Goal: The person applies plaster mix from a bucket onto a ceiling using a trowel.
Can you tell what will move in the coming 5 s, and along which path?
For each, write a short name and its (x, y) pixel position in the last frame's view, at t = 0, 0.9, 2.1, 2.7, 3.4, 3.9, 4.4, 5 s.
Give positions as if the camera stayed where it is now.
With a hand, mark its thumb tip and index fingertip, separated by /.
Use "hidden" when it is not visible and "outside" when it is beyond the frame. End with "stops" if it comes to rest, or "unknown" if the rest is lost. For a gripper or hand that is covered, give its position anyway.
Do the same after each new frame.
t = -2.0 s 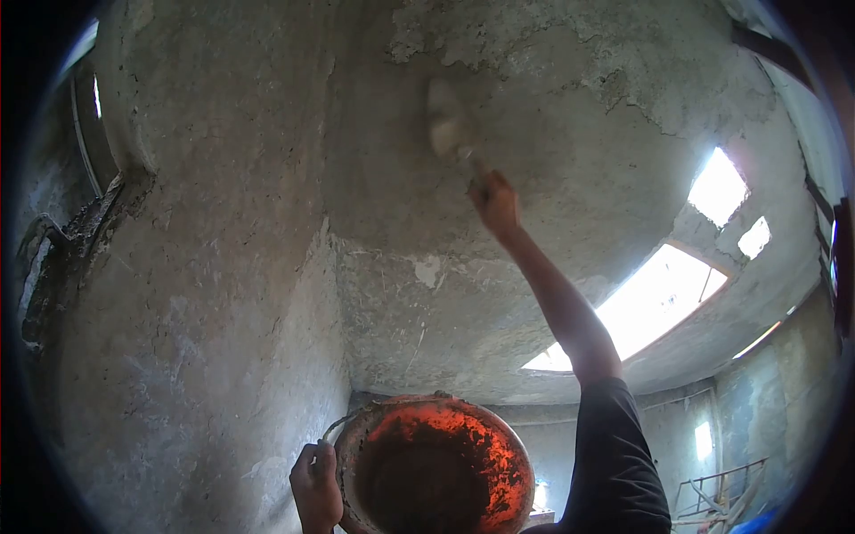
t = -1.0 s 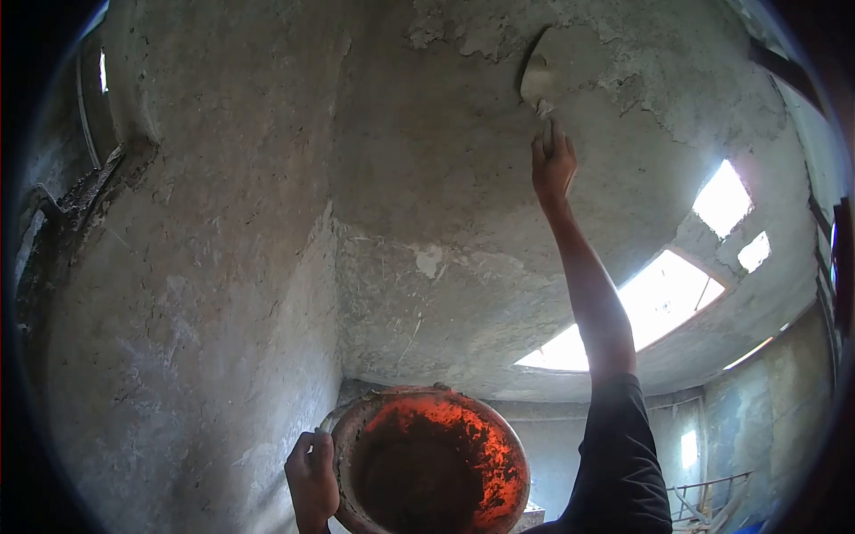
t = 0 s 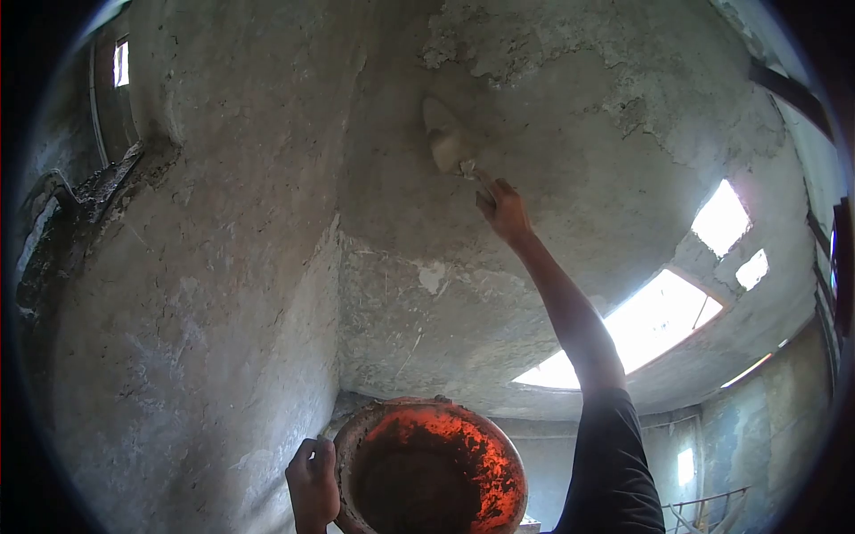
orange plaster bucket: (429, 471) (430, 471) (433, 470) (432, 473) (434, 472) (432, 469) (429, 469) (440, 485)
pointed steel trowel: (449, 142) (544, 132) (488, 242) (497, 247) (550, 165) (577, 128) (633, 103) (576, 295)
right hand: (481, 196)/(482, 170) (543, 196)/(556, 173) (510, 281)/(512, 259) (517, 285)/(518, 264) (555, 230)/(567, 213) (571, 185)/(584, 174) (616, 148)/(632, 138) (593, 348)/(577, 343)

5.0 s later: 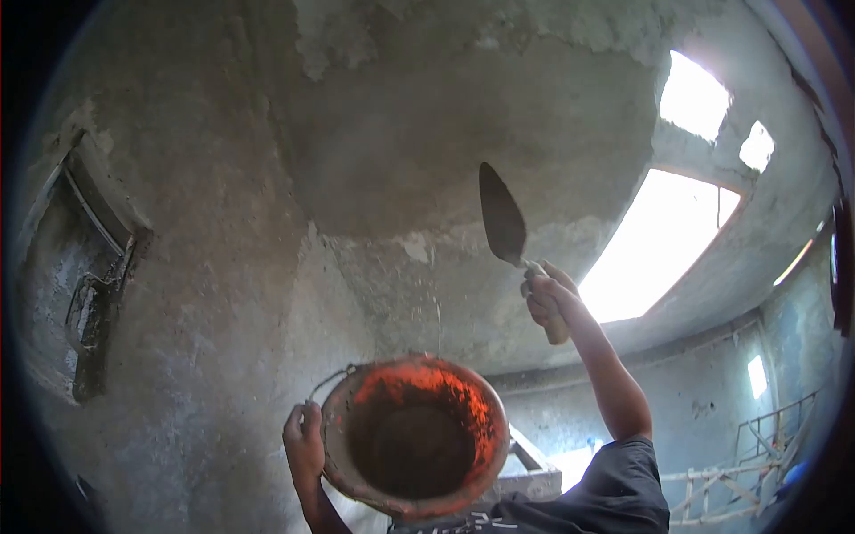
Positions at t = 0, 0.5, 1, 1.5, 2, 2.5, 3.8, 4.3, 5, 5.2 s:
orange plaster bucket: (415, 435) (441, 447) (456, 460) (465, 465) (473, 469) (442, 460) (407, 431) stops
pointed steel trowel: (505, 224) (531, 422) (497, 424) (491, 456) (480, 476) (486, 438) (493, 55) (532, 21) (548, 32) (519, 34)
left hand: (312, 405)/(314, 416) (355, 402)/(354, 408) (406, 417)/(400, 420) (432, 418)/(420, 428) (429, 428)/(419, 433) (341, 438)/(322, 429) (298, 434)/(282, 435) (301, 435)/(286, 436) (305, 434)/(296, 435) (300, 433)/(288, 435)
right hand: (540, 274)/(527, 272) (580, 442)/(579, 414) (555, 428)/(545, 413) (548, 451)/(530, 442) (546, 475)/(528, 458) (552, 467)/(538, 444) (514, 121)/(520, 93) (545, 77)/(560, 55) (556, 95)/(569, 70) (534, 99)/(543, 73)

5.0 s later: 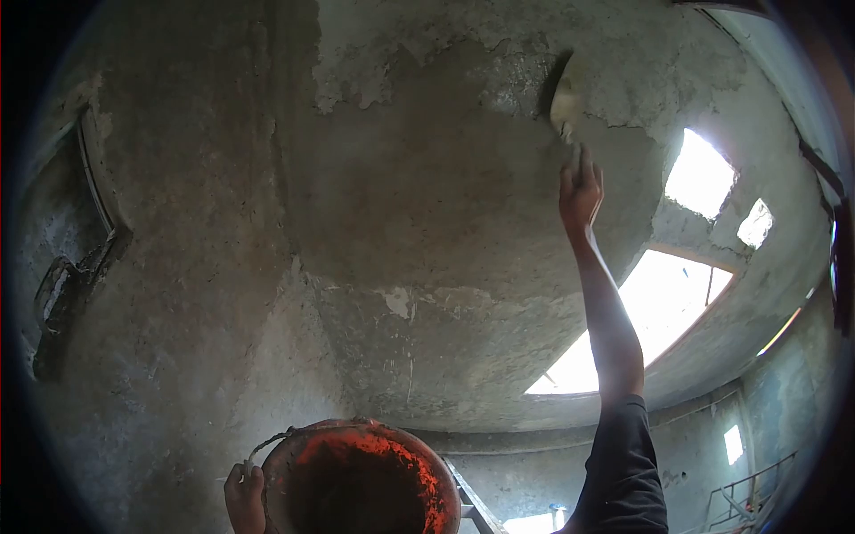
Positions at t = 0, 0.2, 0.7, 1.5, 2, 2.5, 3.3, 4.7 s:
pointed steel trowel: (566, 100) (536, 98) (483, 136) (557, 115) (494, 160) (491, 181) (538, 127) (543, 136)
left hand: (256, 472)/(247, 470) (251, 470)/(239, 468) (253, 471)/(240, 466) (257, 470)/(249, 465) (253, 467)/(238, 463) (256, 471)/(241, 463) (253, 468)/(239, 463) (252, 464)/(232, 460)
right hand: (564, 167)/(581, 142) (541, 168)/(554, 143) (501, 202)/(509, 176) (563, 180)/(576, 159) (518, 226)/(525, 202) (515, 239)/(521, 213) (547, 195)/(558, 171) (558, 200)/(569, 177)

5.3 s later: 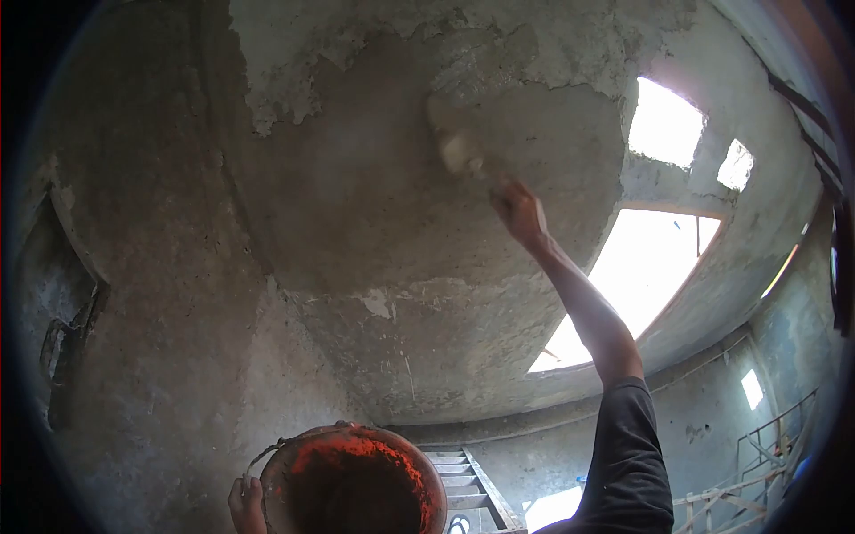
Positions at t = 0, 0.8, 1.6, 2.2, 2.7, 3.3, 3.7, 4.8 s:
orange plaster bucket: (355, 489) (354, 489) (356, 504) (379, 530) outside (408, 532) outside (356, 483)
pointed steel trowel: (456, 140) (510, 77) (461, 322) (460, 502) (457, 496) outside (458, 521) (570, 72)
right hand: (494, 198)/(497, 172) (522, 144)/(528, 120) (490, 373)/(492, 360) (527, 510)/(515, 489) (519, 499)/(500, 485) (510, 533)/(483, 521) (533, 526)/(510, 508) (565, 135)/(583, 119)

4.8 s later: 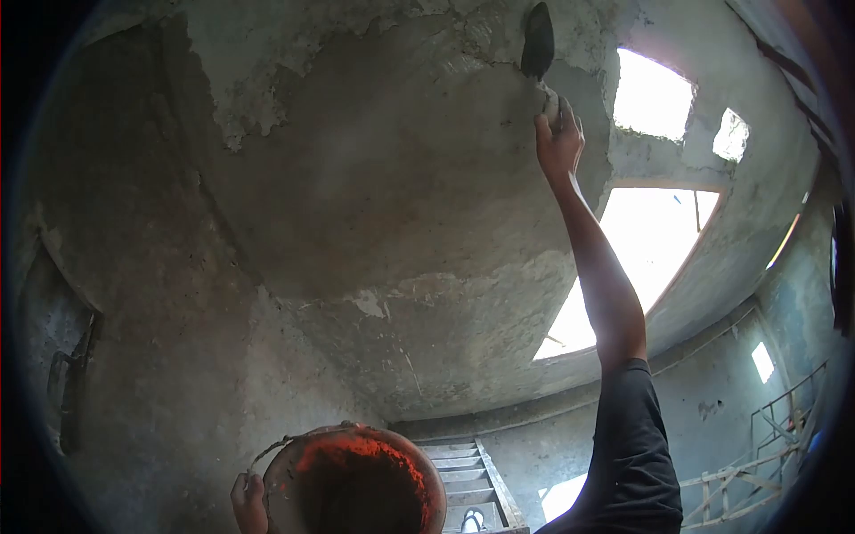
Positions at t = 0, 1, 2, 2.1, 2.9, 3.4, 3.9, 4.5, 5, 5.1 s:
pointed steel trowel: (538, 48) (465, 74) (500, 56) (486, 62) (542, 59) (501, 96) (480, 121) (488, 359) (459, 424) (450, 437)
left hand: (252, 478)/(252, 478) (253, 471)/(247, 466) (256, 476)/(257, 481) (254, 477)/(257, 485) (254, 468)/(246, 463) (252, 452)/(245, 447) (258, 448)/(252, 445) (251, 457)/(243, 456) (254, 463)/(245, 460) (261, 465)/(253, 459)
right hand: (539, 116)/(558, 97) (497, 143)/(502, 113) (513, 124)/(525, 95) (505, 128)/(518, 98) (544, 116)/(563, 96) (531, 165)/(539, 139) (517, 179)/(520, 152) (514, 403)/(517, 386) (492, 470)/(476, 467) (482, 489)/(484, 483)

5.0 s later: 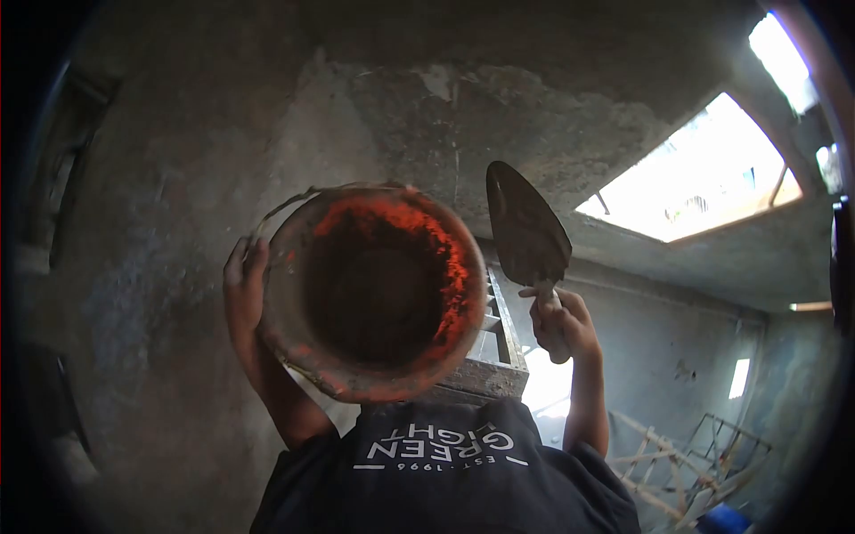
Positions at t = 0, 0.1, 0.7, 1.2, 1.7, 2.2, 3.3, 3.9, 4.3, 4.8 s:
orange plaster bucket: (371, 292) (374, 297) (383, 320) (391, 310) (363, 337) (344, 374) (287, 454) (294, 466) (306, 454) (309, 459)
pointed steel trowel: (529, 234) (516, 245) (476, 295) (478, 292) (429, 287) (386, 288) (294, 374) (183, 363) (156, 350) (110, 279)
left hand: (257, 239)/(248, 237) (264, 240)/(257, 234) (325, 242)/(321, 256) (320, 228)/(311, 217) (247, 273)/(253, 283) (231, 377)/(233, 373) (203, 421)/(206, 427) (215, 426)/(211, 430) (220, 420)/(215, 430) (218, 430)/(215, 439)
right hand: (550, 307)/(527, 296) (532, 327)/(533, 320) (552, 331)/(552, 300) (553, 336)/(551, 306) (512, 374)/(505, 337) (485, 375)/(478, 329) (421, 422)/(388, 383) (300, 410)/(276, 359) (242, 374)/(245, 321) (224, 316)/(235, 264)

